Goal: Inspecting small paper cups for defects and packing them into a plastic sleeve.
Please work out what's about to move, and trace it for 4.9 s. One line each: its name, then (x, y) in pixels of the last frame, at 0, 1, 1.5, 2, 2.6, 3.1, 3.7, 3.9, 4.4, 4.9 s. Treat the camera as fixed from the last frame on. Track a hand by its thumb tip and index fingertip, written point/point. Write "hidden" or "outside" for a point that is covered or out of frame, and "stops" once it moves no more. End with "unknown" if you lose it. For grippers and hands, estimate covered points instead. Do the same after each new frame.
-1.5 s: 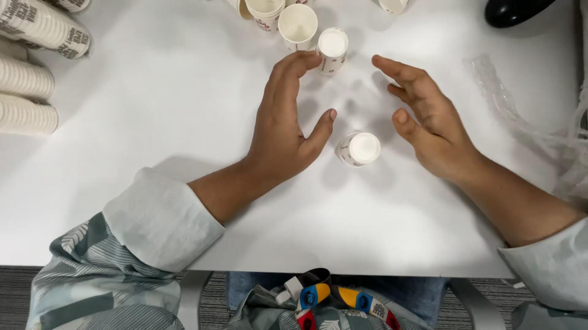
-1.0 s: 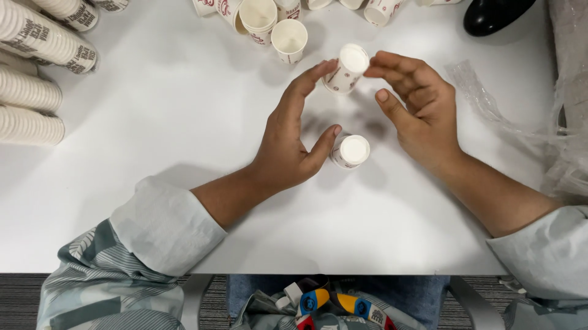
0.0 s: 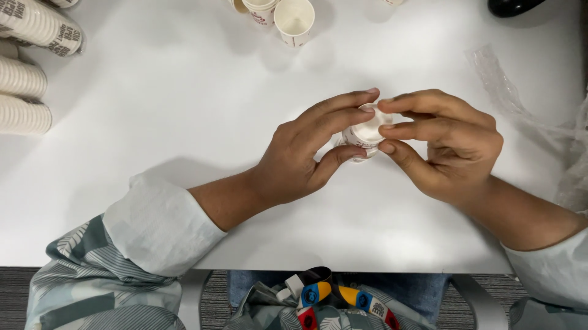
small white paper cup with red print: (367, 129) (367, 142) (363, 146) (362, 145) (362, 145) hidden hidden hidden hidden hidden
small white paper cup with red print: (294, 22) (294, 22) (294, 22) (296, 10) (395, 100) (388, 150) (374, 132) (374, 130) (372, 137) (367, 136)
left hand: (367, 155)/(375, 113) (357, 159)/(372, 134) (361, 157)/(360, 150) (314, 86)/(303, 38) (348, 149)/(361, 122) (371, 169)/(377, 137) (353, 143)/(371, 105) (352, 141)/(373, 103) (354, 145)/(377, 121) (365, 167)/(377, 94)
right hand: (379, 145)/(387, 130) (380, 155)/(387, 145) (368, 164)/(376, 154) (396, 118)/(382, 95) (390, 130)/(418, 86) (376, 180)/(408, 128) (387, 143)/(396, 112) (388, 142)/(396, 104) (378, 150)/(388, 127) (376, 149)/(390, 128)

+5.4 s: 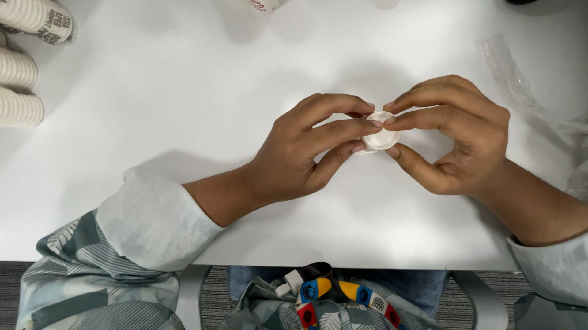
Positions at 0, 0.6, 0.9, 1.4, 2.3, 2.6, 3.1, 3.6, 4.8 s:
small white paper cup with red print: (264, 5) (264, 5) (264, 5) outside (403, 53) (403, 57) (410, 52) (413, 58) (391, 119)
small white paper cup with red print: hidden hidden hidden hidden (343, 50) (346, 56) (328, 30) (298, 6) (299, 10)
left hand: (366, 146)/(379, 129) (359, 147)/(372, 129) (363, 154)/(373, 127) (281, 43)/(282, 6) (311, 63)/(317, 36) (281, 71)/(298, 15) (325, 90)/(335, 56) (294, 66)/(287, 32) (373, 151)/(370, 136)
right hand: (385, 142)/(395, 124) (384, 148)/(384, 134) (394, 144)/(391, 126) (401, 100)/(389, 68) (405, 75)/(416, 48) (407, 76)/(416, 43) (415, 73)/(426, 45) (423, 73)/(427, 44) (415, 111)/(423, 100)

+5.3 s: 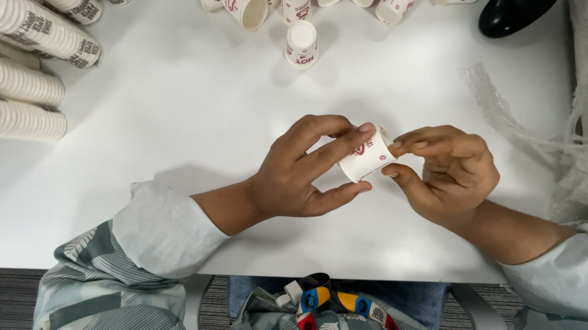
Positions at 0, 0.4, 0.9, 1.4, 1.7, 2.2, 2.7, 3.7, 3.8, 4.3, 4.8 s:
small white paper cup with red print: (301, 44) (301, 44) (301, 44) (301, 44) (301, 44) (301, 44) (319, 46) (338, 96) (340, 92) (420, 67) (404, 122)
small white paper cup with red print: hidden hidden hidden hidden hidden hidden hidden (322, 111) (323, 107) (328, 86) (322, 61)
left hand: (367, 187)/(370, 133) (355, 161)/(360, 128) (362, 168)/(365, 123) (362, 168)/(373, 136) (358, 167)/(368, 138) (356, 171)/(363, 146) (323, 108)/(333, 66) (345, 124)/(341, 72) (343, 120)/(345, 66) (328, 107)/(324, 58) (335, 121)/(328, 80)
right hand: (389, 170)/(421, 146) (373, 160)/(394, 125) (379, 160)/(390, 127) (384, 159)/(389, 136) (379, 159)/(381, 137) (376, 155)/(377, 140) (405, 108)/(382, 86) (401, 136)/(362, 85) (404, 129)/(366, 82) (428, 103)/(437, 55) (413, 132)/(431, 94)

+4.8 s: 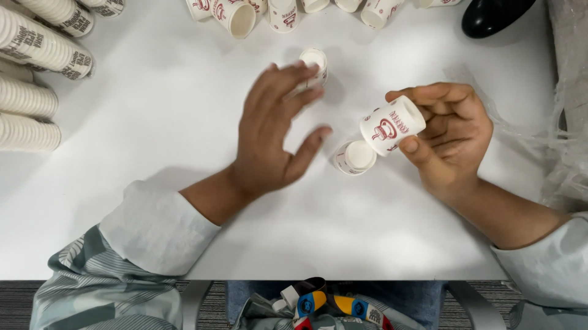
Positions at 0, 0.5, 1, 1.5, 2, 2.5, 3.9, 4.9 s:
small white paper cup with red print: (392, 126) (374, 150) (368, 150) (365, 152) (358, 153) (358, 153) (358, 153) hidden
small white paper cup with red print: (311, 71) (311, 71) (311, 71) (311, 71) (311, 71) (332, 82) (383, 148) (367, 150)
left hand: (328, 127)/(320, 88) (360, 178)/(353, 150) (359, 173)/(360, 151) (357, 169)/(353, 154) (312, 128)/(322, 104) (332, 128)/(329, 72) (340, 161)/(334, 160) (353, 163)/(364, 135)
right hand: (403, 135)/(419, 98) (382, 166)/(392, 126) (384, 159)/(384, 148) (377, 164)/(381, 160) (421, 115)/(396, 95) (388, 118)/(357, 106) (381, 167)/(423, 123) (376, 166)/(383, 140)

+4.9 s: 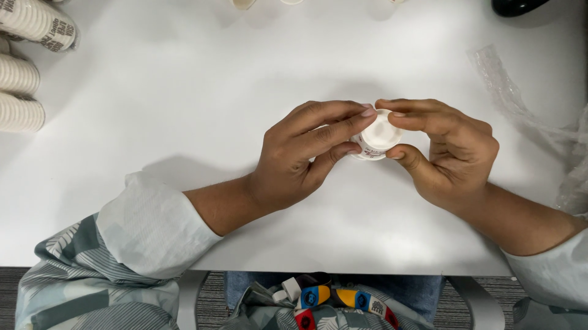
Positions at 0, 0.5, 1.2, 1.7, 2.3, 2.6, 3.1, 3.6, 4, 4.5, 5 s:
small white paper cup with red print: (242, 4) (242, 4) (242, 4) (242, 4) outside (244, 14) (289, 18) (349, 63) (423, 12) (456, 38) (441, 69)
small white paper cup with red print: hidden hidden hidden hidden hidden hidden (269, 25) (323, 63) (329, 53) (322, 45) (332, 26)
small white paper cup with red print: hidden hidden hidden hidden outside outside outside (303, 6) (309, 4) outside outside
left hand: (361, 148)/(376, 117) (363, 150)/(378, 120) (360, 149)/(370, 129) (324, 85)/(309, 46) outside (264, 26)/outside (261, 6)/outside (314, 42)/(325, 27) (307, 52)/(301, 45) (295, 54)/(296, 45) (326, 85)/(323, 68)
right hand: (387, 151)/(396, 122) (385, 149)/(397, 124) (386, 139)/(389, 133) (425, 86)/(395, 61) (426, 23)/(401, 27) (414, 16)/(387, 18) (410, 31)/(384, 32) (379, 74)/(355, 68) (405, 36)/(438, 19) (444, 52)/(472, 17) (439, 75)/(442, 47)

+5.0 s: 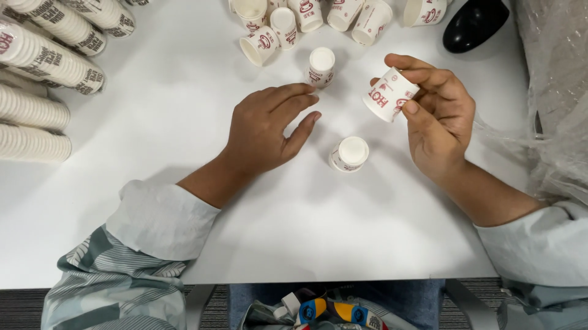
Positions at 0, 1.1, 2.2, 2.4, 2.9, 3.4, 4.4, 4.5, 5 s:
small white paper cup with red print: (390, 94) (367, 126) (345, 141) (343, 142) (345, 146) (345, 144) (346, 154) (347, 155) (342, 159)
left hand: (317, 114)/(313, 100) (347, 185)/(350, 114) (353, 177)/(344, 122) (353, 171)/(344, 123) (347, 175)/(338, 119) (341, 164)/(341, 133) (348, 177)/(354, 149) (348, 177)/(354, 149) (343, 177)/(347, 158)
right hand: (407, 102)/(406, 80) (387, 134)/(399, 102) (367, 164)/(385, 131) (376, 171)/(393, 128) (355, 175)/(369, 127) (367, 160)/(374, 132) (362, 169)/(371, 146) (363, 166)/(372, 145) (366, 167)/(368, 155)

